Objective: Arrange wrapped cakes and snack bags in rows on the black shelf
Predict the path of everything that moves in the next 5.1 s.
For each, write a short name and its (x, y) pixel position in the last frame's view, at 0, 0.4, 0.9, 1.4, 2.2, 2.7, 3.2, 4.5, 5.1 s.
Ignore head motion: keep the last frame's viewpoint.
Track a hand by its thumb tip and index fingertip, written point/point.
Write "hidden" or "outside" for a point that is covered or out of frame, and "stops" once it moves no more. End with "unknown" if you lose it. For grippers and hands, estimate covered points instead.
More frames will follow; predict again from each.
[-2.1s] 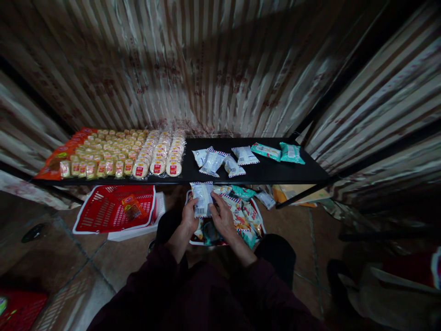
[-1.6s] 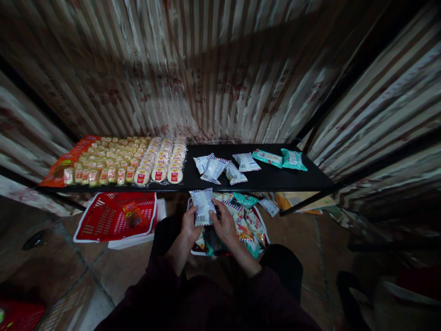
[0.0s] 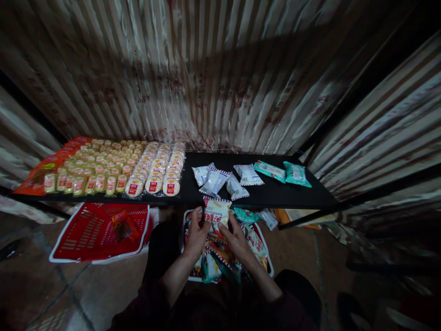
white snack bag with red print and striped edges: (216, 215) (221, 218) (216, 224) (212, 225) (208, 207) (212, 192) (205, 187) (207, 167) (202, 157)
left hand: (212, 219)/(206, 209) (216, 221)/(212, 213) (210, 225)/(208, 216) (206, 227)/(203, 218) (199, 209)/(200, 205) (206, 193)/(204, 188) (200, 184)/(196, 182) (203, 169)/(200, 164) (200, 165)/(196, 157)
right hand: (220, 222)/(221, 208) (224, 225)/(222, 212) (218, 231)/(217, 217) (215, 233)/(213, 219) (211, 216)/(213, 201) (215, 198)/(216, 186) (206, 190)/(205, 183) (212, 168)/(213, 163) (203, 162)/(208, 157)

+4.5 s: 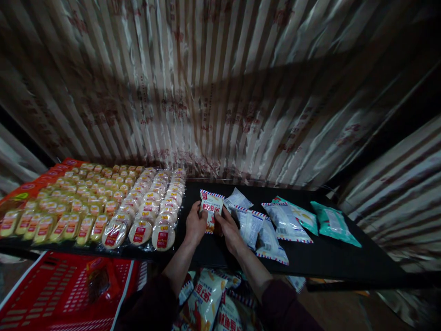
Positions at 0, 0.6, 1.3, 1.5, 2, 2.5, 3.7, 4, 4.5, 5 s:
white snack bag with red print and striped edges: (211, 209) (204, 193) (201, 185) (199, 184) (197, 183) stops
left hand: (205, 211)/(201, 202) (201, 205)/(197, 193) (200, 209)/(198, 197) (200, 208)/(197, 197) (200, 206)/(196, 195) (200, 206)/(197, 197) (198, 206)/(196, 198) (198, 206)/(196, 198) (198, 208)/(198, 199) (201, 228)/(207, 225)
right hand: (217, 211)/(218, 201) (206, 200)/(212, 192) (205, 189)/(210, 189) (204, 188)/(208, 187) (204, 185)/(205, 183) (203, 183)/(204, 181) unknown

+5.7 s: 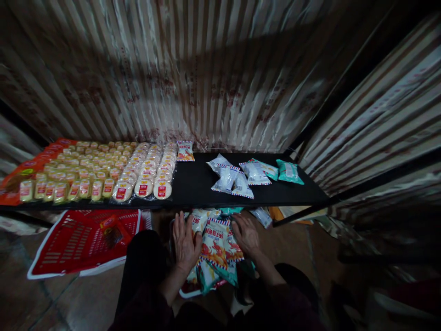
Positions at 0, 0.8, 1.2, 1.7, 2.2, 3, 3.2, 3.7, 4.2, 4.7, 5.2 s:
left hand: (196, 232)/(191, 217) (184, 242)/(181, 229) (185, 243)/(182, 229) (182, 237)/(181, 226) (179, 233)/(179, 222) (183, 237)/(178, 224) (184, 236)/(179, 223) (184, 236)/(179, 223) (182, 237)/(177, 225) stops
right hand: (234, 222)/(232, 217) (234, 215)/(232, 209) (230, 214)/(227, 212) (230, 223)/(227, 215) (229, 229)/(225, 222) (230, 229)/(227, 221) (231, 229)/(228, 222) (232, 230)/(229, 223) (230, 229)/(225, 223) (229, 233)/(223, 228) (231, 237)/(225, 229)

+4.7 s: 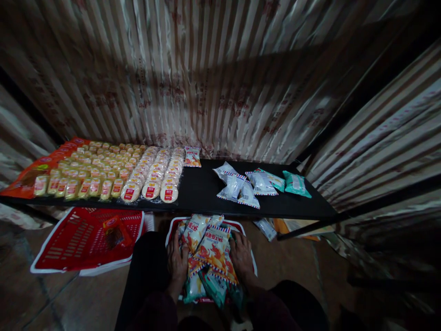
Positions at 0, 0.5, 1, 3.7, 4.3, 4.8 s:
white snack bag with red print and striped edges: (215, 246) (215, 246) (215, 246) (213, 238) (207, 235) (203, 225)
left hand: (183, 245)/(178, 232) (183, 245)/(178, 231) (183, 244)/(176, 231) (209, 243)/(203, 230) (206, 237)/(203, 233) (198, 229)/(196, 223)

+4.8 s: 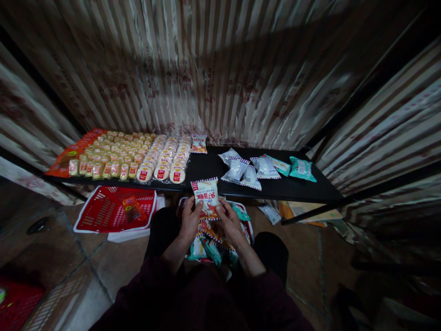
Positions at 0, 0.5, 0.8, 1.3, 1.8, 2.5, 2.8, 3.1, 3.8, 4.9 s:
left hand: (202, 201)/(201, 198) (202, 196)/(202, 194) (200, 198)/(199, 193) (210, 199)/(206, 189) (208, 194)/(205, 189) (201, 194)/(205, 191) (200, 194)/(205, 191) (203, 195)/(207, 192) (201, 192)/(206, 188) (207, 190)/(207, 188)
right hand: (217, 206)/(216, 198) (216, 206)/(216, 198) (216, 205)/(218, 197) (217, 207)/(220, 195) (209, 217)/(205, 201) (214, 216)/(210, 202) (214, 215)/(212, 201) (213, 212)/(212, 200) (208, 210)/(217, 192) (219, 199)/(219, 192)

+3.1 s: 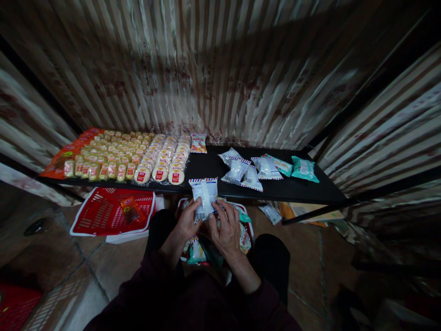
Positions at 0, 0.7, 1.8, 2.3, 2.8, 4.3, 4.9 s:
white snack bag with red print and striped edges: (205, 198) (209, 196) (212, 195) (213, 191) (216, 173) (205, 156) (206, 156)
left hand: (202, 198)/(206, 194) (200, 195)/(205, 191) (206, 193)/(206, 190) (210, 191)/(208, 188) (212, 170)/(212, 169) (202, 152)/(202, 155) (202, 156)/(201, 156)
right hand: (213, 216)/(212, 203) (207, 214)/(217, 195) (220, 202)/(219, 194) (220, 197)/(220, 188) (222, 167)/(221, 164) (209, 156)/(210, 154) (209, 155)/(212, 153)

